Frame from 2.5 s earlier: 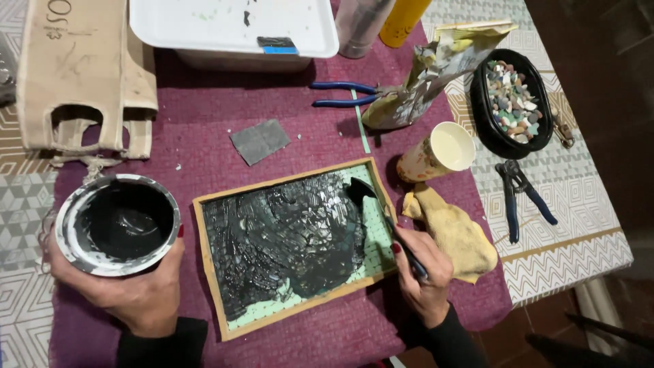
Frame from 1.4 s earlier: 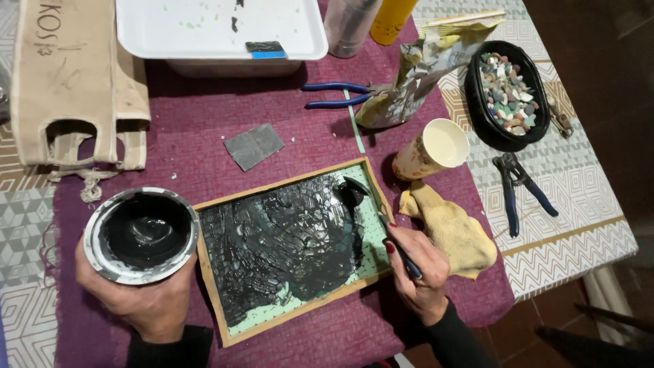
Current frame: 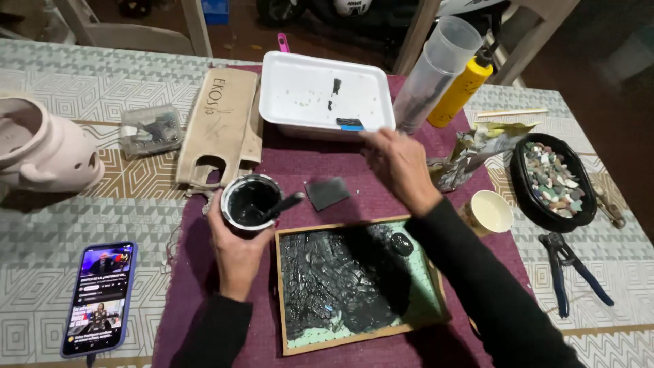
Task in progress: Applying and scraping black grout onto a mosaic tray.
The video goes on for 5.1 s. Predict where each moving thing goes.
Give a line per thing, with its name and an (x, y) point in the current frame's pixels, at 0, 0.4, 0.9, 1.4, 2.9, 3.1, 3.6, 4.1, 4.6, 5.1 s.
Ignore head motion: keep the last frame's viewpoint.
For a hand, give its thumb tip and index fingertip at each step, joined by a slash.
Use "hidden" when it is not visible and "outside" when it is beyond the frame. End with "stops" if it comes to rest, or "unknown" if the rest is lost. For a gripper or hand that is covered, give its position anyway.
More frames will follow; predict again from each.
small blue scraper card: (349, 124) (349, 124) (349, 119) (348, 123) (404, 232) (405, 235) (415, 262) (411, 251) (413, 259) (398, 234)
left hand: (275, 225)/(223, 191) (275, 221)/(216, 188) (277, 227)/(217, 195) (279, 227)/(217, 195) (272, 248)/(265, 234) (271, 248)/(264, 233) (273, 249)/(265, 233) (273, 250)/(265, 235) (277, 251)/(274, 236) (276, 251)/(276, 235)
right hand: (369, 159)/(358, 139) (354, 124)/(354, 125) (351, 131)/(354, 126) (356, 124)/(355, 129) (419, 235)/(413, 227) (420, 244)/(413, 233) (430, 274)/(423, 262) (432, 258)/(423, 249) (425, 268)/(419, 259) (411, 243)/(406, 233)

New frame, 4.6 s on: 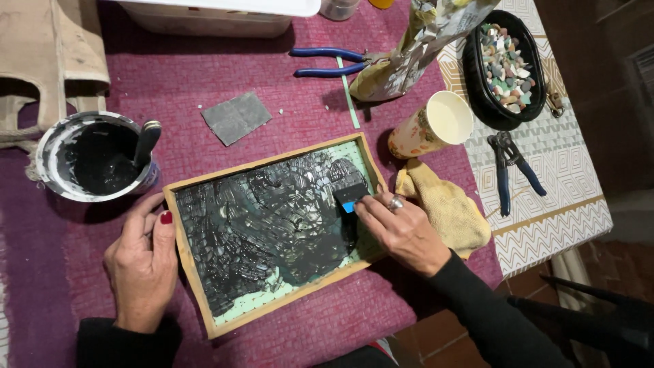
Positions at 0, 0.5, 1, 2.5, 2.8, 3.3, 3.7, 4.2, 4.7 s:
small blue scraper card: (352, 197) (333, 169) (333, 178) (333, 174) (338, 171) (336, 171) (341, 195) (328, 206) (334, 186)
right hand: (367, 211)/(359, 202) (350, 182)/(343, 171) (353, 192)/(340, 182) (355, 186)/(341, 176) (357, 182)/(345, 175) (354, 181)/(348, 172) (362, 208)/(348, 196) (349, 216)/(335, 208) (344, 200)/(341, 189)

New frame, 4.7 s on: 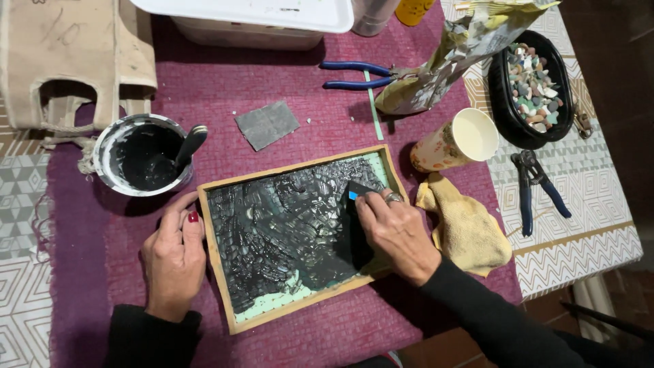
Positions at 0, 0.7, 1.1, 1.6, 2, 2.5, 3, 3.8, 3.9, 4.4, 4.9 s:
small blue scraper card: (359, 192) (354, 195) (341, 209) (353, 189) (342, 230) (344, 208) (318, 195) (308, 192) (310, 204) (307, 199) (328, 199)
right hand: (367, 206)/(365, 196) (371, 205)/(362, 196) (354, 227)/(345, 214) (369, 203)/(359, 191) (357, 245)/(349, 233) (362, 222)/(348, 209) (334, 212)/(326, 203) (323, 213)/(313, 201) (327, 223)/(315, 212) (327, 207)/(323, 201) (340, 213)/(337, 210)

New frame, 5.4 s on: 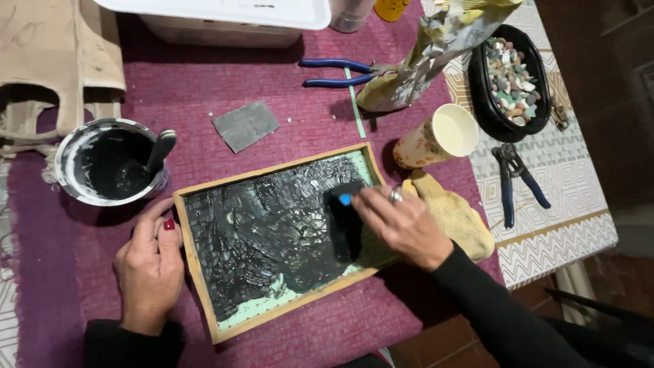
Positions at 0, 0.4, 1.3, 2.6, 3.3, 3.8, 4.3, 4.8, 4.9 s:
small blue scraper card: (348, 195) (355, 213) (366, 219) (361, 226) (366, 244) (377, 230) (371, 231) (306, 262) (298, 271)
wooden mosaic tray: (289, 239) (289, 239) (289, 239) (294, 259) (319, 211) (318, 221) (312, 216) (298, 212) (298, 215)
left hand: (171, 228)/(170, 201) (172, 227)/(171, 200) (168, 228)/(169, 206) (210, 206)/(223, 195) (278, 120)/(292, 118) (251, 234)/(234, 209) (254, 240)/(240, 215) (223, 224)/(236, 182) (213, 219)/(231, 188)
right hand: (367, 208)/(357, 196) (372, 229)/(363, 216) (389, 232)/(380, 220) (379, 230)/(374, 225) (384, 251)/(380, 244) (391, 239)/(388, 229) (384, 244)/(384, 230) (336, 266)/(318, 256) (325, 263)/(308, 261)

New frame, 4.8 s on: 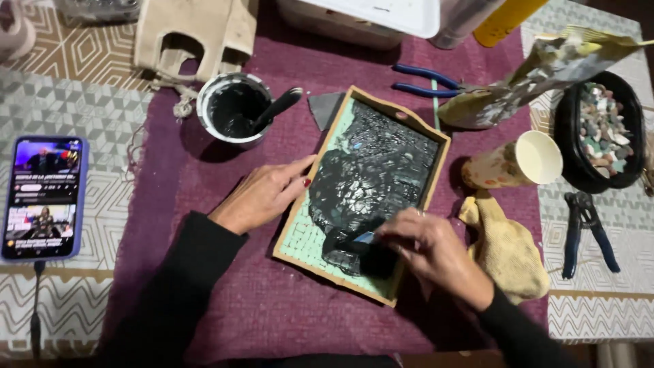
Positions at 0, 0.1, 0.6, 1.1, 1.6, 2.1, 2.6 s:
small blue scraper card: (363, 238) (354, 245) (328, 233) (320, 214) (330, 204) (317, 212) (324, 203)
left hand: (300, 186)/(318, 154) (294, 179)/(312, 158) (290, 176)/(305, 160) stops
right hand: (390, 250)/(376, 236) (379, 244)/(365, 239) (343, 223)/(342, 226) (334, 207)/(332, 207) (342, 206)/(343, 202) (329, 211)/(328, 205) (338, 204)/(339, 200)

